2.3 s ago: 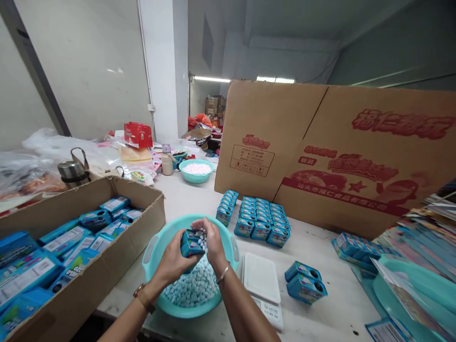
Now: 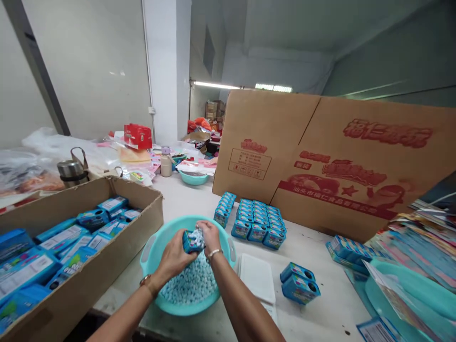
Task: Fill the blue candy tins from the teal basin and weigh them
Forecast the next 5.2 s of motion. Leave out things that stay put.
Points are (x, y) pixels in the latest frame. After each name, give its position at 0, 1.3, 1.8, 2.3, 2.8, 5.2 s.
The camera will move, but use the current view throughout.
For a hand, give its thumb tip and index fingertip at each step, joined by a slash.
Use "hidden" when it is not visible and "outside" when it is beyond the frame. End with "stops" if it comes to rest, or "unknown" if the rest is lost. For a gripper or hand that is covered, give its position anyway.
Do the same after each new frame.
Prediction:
blue candy tin: (193, 246) (192, 254) (193, 255) (190, 257) (187, 254) hidden
left hand: (194, 254)/(191, 235) (195, 257)/(194, 238) (195, 259)/(192, 239) stops
right hand: (200, 225)/(198, 226) (199, 225)/(195, 230) (207, 223)/(197, 230) (209, 224)/(198, 229) (207, 226)/(199, 226) (204, 220)/(204, 223)

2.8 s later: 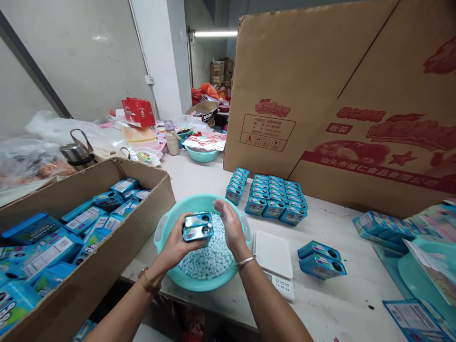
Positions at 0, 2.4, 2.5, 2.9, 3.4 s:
blue candy tin: (197, 220) hidden hidden (188, 232) (232, 221)
blue candy tin: (197, 233) hidden hidden (185, 248) (229, 238)
right hand: (216, 206)/(208, 205) (213, 200)/(212, 202) (214, 198)/(213, 201) (207, 212)/(204, 211) (271, 216)/(256, 210)

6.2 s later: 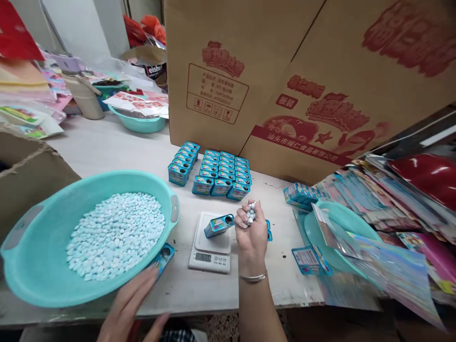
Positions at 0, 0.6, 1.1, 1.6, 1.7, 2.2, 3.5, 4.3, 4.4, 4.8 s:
blue candy tin: (219, 225) (227, 220) (222, 223) (223, 219) (223, 219) (228, 220) (222, 224) (240, 248) (241, 248) (238, 242)
handful of pale blue candies: (250, 214) (243, 212) (267, 211) (280, 242) (277, 238) (276, 241) (263, 253) (244, 245) (246, 247) (243, 242)
left hand: (155, 307)/(153, 279) (231, 227)/(235, 213) (221, 233)/(217, 204) (155, 247)/(161, 227) (169, 243)/(175, 223) (214, 225)/(227, 225) (220, 239)/(219, 209) (228, 243)/(252, 241) (229, 243)/(255, 240) (227, 242)/(249, 238)
right hand: (256, 199)/(253, 203) (252, 197)/(246, 202) (270, 202)/(269, 209) (282, 232)/(281, 238) (279, 229)/(278, 235) (278, 232)/(276, 237) (270, 245)/(268, 245) (250, 234)/(248, 236) (250, 234)/(249, 236) (248, 232)/(247, 233)

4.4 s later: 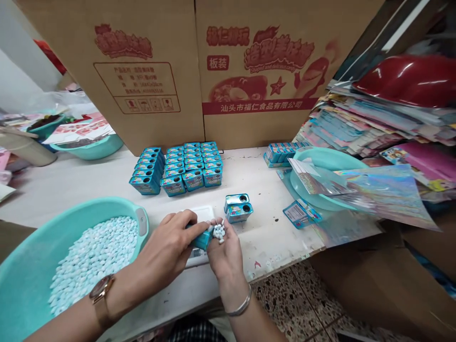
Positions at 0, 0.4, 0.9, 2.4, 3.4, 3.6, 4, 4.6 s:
blue candy tin: (202, 238) (200, 233) (194, 238) (191, 220) (191, 220) (192, 220) (200, 230) (198, 222)
handful of pale blue candies: (219, 232) (215, 228) (213, 230) (245, 231) (225, 219) (225, 228) (218, 232) (220, 231)
left hand: (188, 238)/(215, 224) (186, 238)/(210, 225) (181, 239)/(206, 221) (167, 231)/(134, 192) (177, 240)/(170, 209) (187, 230)/(186, 214) (188, 235)/(202, 229) (188, 227)/(197, 217)
right hand: (222, 218)/(220, 220) (219, 217)/(217, 218) (217, 213)/(213, 215) (244, 219)/(244, 220) (229, 202)/(226, 205) (230, 213)/(228, 213) (221, 217)/(218, 217) (224, 216)/(224, 217)

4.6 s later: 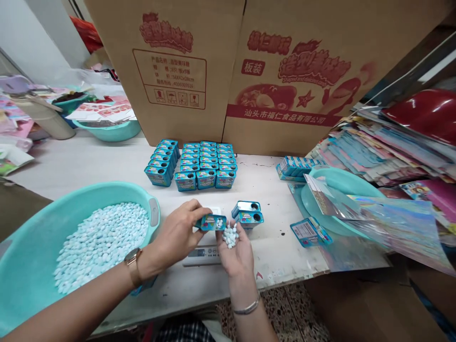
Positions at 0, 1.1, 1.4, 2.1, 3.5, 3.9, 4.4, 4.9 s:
blue candy tin: (212, 223) (201, 220) (201, 220) (201, 220) (252, 230) stops
blue candy tin: (142, 286) (142, 286) (142, 286) (142, 286) (142, 286) (142, 286) (154, 282) (187, 229)
handful of pale blue candies: (230, 236) (247, 233) (246, 231) (247, 235) (297, 260) (249, 249) (215, 262) (246, 253)
left hand: (202, 227)/(212, 217) (148, 235)/(151, 221) (151, 239)/(155, 226) (168, 238)/(171, 222) (244, 243)/(244, 214) (137, 282)/(135, 253) (146, 293)/(164, 273) (189, 236)/(191, 218)
right hand: (236, 221)/(236, 222) (249, 217)/(249, 220) (247, 217)/(247, 220) (247, 220)/(247, 222) (297, 246)/(300, 246) (250, 235)/(253, 234) (213, 242)/(216, 243) (247, 237)/(249, 238)

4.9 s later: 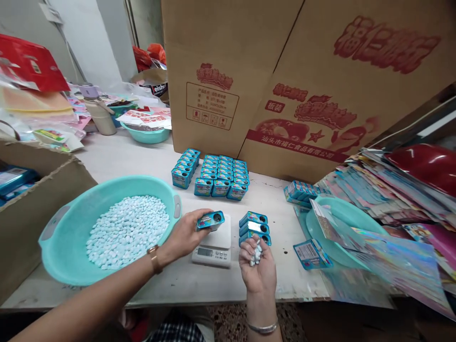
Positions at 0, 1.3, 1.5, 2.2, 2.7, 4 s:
blue candy tin: (210, 221) (217, 217) (217, 221) (222, 231) (224, 230) (216, 218)
handful of pale blue candies: (256, 253) (249, 226) (250, 232) (232, 242) (235, 245) (251, 222)
left hand: (210, 228)/(213, 214) (210, 230)/(210, 207) (216, 228)/(213, 209) (213, 235)/(232, 224) (217, 233)/(229, 219) (205, 228)/(205, 206)
right hand: (258, 239)/(259, 241) (253, 214)/(253, 216) (256, 219)/(256, 219) (236, 229)/(236, 228) (239, 232)/(239, 229) (255, 207)/(255, 211)

